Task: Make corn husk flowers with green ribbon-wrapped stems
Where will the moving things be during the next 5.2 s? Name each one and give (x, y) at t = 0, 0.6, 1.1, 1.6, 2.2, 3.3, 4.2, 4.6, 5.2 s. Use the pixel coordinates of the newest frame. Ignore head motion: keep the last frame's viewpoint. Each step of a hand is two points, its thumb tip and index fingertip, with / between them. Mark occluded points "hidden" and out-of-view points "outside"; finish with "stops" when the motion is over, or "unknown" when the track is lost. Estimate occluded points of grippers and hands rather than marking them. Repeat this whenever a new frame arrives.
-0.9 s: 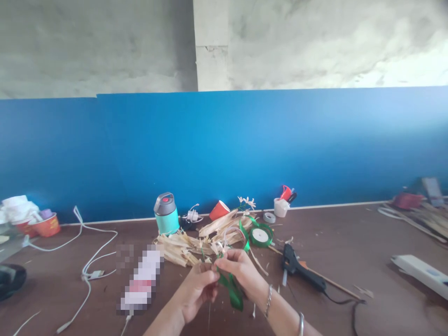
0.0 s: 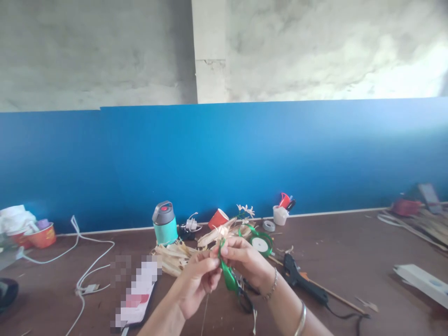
corn husk flower on a thin stem: (222, 240) (218, 228) (214, 224) (220, 226) (215, 224) (220, 227) stops
green ribbon strip: (228, 274) (226, 260) (226, 257) (226, 257) (224, 260) (228, 262) (229, 259) (229, 261) (230, 255)
left hand: (221, 259)/(217, 263) (220, 248)/(216, 252) (218, 241)/(214, 252) (220, 246)/(215, 256) (217, 240)/(212, 248) (221, 253)/(215, 254) (220, 245)/(215, 256) (223, 252)/(214, 260) (221, 245)/(217, 255)
right hand: (220, 251)/(223, 258) (215, 235)/(222, 246) (213, 235)/(213, 235) (219, 235)/(221, 246) (212, 241)/(215, 241) (217, 242)/(221, 248) (218, 235)/(217, 245) (220, 240)/(222, 247) (222, 232)/(224, 243)

